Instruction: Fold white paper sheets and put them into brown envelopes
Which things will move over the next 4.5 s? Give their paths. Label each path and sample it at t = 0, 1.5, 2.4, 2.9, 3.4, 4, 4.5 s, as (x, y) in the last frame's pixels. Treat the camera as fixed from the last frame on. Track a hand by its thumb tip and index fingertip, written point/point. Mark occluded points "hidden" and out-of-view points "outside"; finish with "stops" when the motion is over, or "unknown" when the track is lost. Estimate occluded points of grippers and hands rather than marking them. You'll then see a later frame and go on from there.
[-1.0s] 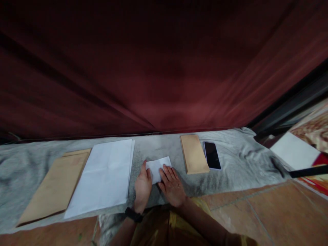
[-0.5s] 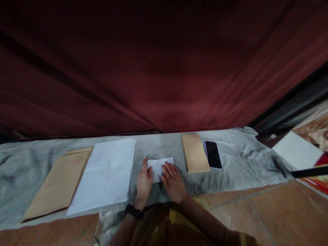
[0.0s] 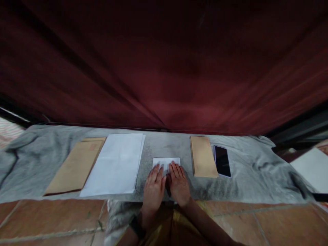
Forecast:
small folded white paper: (167, 168) (165, 169) (166, 169) (167, 169) (168, 168) (158, 165) (163, 168)
left hand: (163, 178)/(163, 167) (169, 188)/(166, 174) (160, 178)/(155, 165) (161, 178)/(155, 165) (170, 183)/(164, 166) (154, 166)/(157, 165) (153, 173)/(150, 165)
right hand: (170, 176)/(169, 165) (172, 170)/(170, 160) (171, 171)/(170, 160) (179, 168)/(182, 158) (178, 165)/(177, 170) (173, 169)/(169, 171) (179, 171)/(178, 163)

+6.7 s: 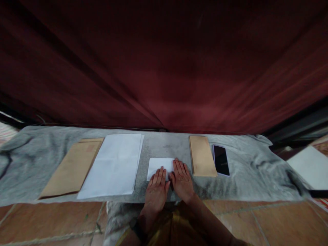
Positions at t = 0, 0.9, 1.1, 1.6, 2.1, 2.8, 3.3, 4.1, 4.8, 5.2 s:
left hand: (167, 181)/(167, 169) (169, 174)/(163, 161) (169, 174)/(163, 161) (168, 176)/(163, 163) (154, 179)/(150, 166) (167, 187)/(166, 173) (160, 181)/(152, 168) (177, 202)/(177, 182) (175, 199)/(177, 182) (175, 198)/(175, 180)
right hand: (172, 174)/(173, 162) (176, 169)/(175, 158) (175, 161)/(173, 155) (175, 159)/(173, 160) (176, 162)/(174, 163) (171, 172)/(168, 165) (174, 195)/(170, 181) (180, 188)/(175, 176) (177, 165)/(174, 159) (176, 161)/(174, 162)

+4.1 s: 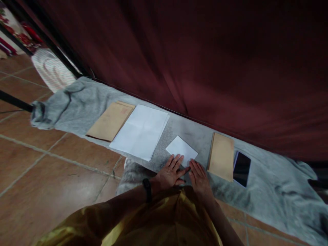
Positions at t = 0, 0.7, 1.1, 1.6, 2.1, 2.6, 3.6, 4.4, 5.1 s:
small folded white paper: (182, 151) (181, 150) (182, 149) (182, 148) (182, 159) (184, 150) (183, 152) stops
left hand: (185, 184)/(189, 168) (183, 181)/(189, 168) (184, 180)/(189, 166) (185, 152)/(184, 148) (182, 157)/(183, 155) (182, 166)/(187, 157) (176, 166)/(183, 155) (180, 157)/(181, 146) (177, 159)/(175, 146)
right hand: (191, 175)/(189, 163) (193, 154)/(192, 147) (194, 149)/(192, 150) (184, 163)/(179, 159) (194, 155)/(195, 153) (193, 157)/(194, 157) (182, 163)/(182, 153) (187, 162)/(187, 152) (185, 157)/(189, 147)

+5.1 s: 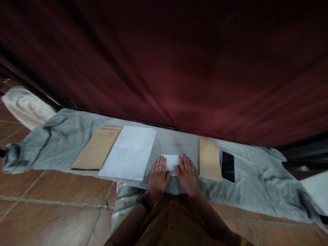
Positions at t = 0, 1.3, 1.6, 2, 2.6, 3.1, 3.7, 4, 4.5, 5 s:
left hand: (170, 172)/(165, 159) (165, 190)/(165, 176) (169, 188)/(168, 173) (174, 193)/(173, 175) (172, 193)/(171, 176) (169, 190)/(172, 176) (170, 182)/(172, 169) (177, 169)/(175, 157) (172, 170)/(175, 159) (167, 173)/(167, 162)
right hand: (177, 168)/(179, 158) (172, 168)/(172, 158) (177, 171)/(179, 160) (183, 174)/(185, 163) (176, 175)/(175, 164) (185, 171)/(186, 160) (186, 166)/(184, 169) (186, 166)/(183, 168) (177, 167)/(176, 159) (175, 169)/(177, 159)

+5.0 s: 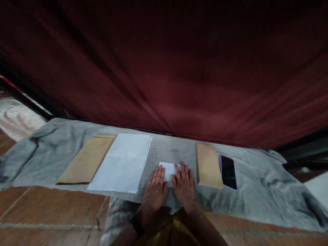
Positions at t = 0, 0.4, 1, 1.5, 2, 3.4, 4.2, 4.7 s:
left hand: (164, 183)/(164, 170) (169, 187)/(169, 173) (174, 203)/(171, 184) (172, 202)/(171, 184) (169, 191)/(171, 176) (159, 175)/(158, 175) (168, 183)/(166, 169) (163, 180)/(159, 167)
right hand: (173, 177)/(175, 166) (172, 178)/(175, 167) (172, 178)/(176, 167) (180, 178)/(185, 167) (182, 177)/(180, 180) (171, 183)/(170, 171) (174, 183)/(175, 171) (180, 177)/(180, 167)

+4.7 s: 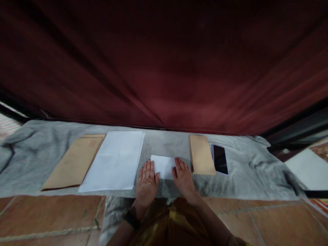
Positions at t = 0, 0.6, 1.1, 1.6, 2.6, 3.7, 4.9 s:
left hand: (158, 174)/(153, 162) (172, 186)/(168, 168) (157, 169)/(161, 165) (155, 167)/(152, 165) (172, 187)/(173, 173) (178, 197)/(177, 178) (173, 203)/(170, 180)
right hand: (175, 169)/(174, 160) (176, 159)/(176, 162) (180, 161)/(177, 160) (175, 167)/(173, 166) (177, 168)/(176, 164) (178, 169)/(179, 163) (170, 192)/(170, 176)

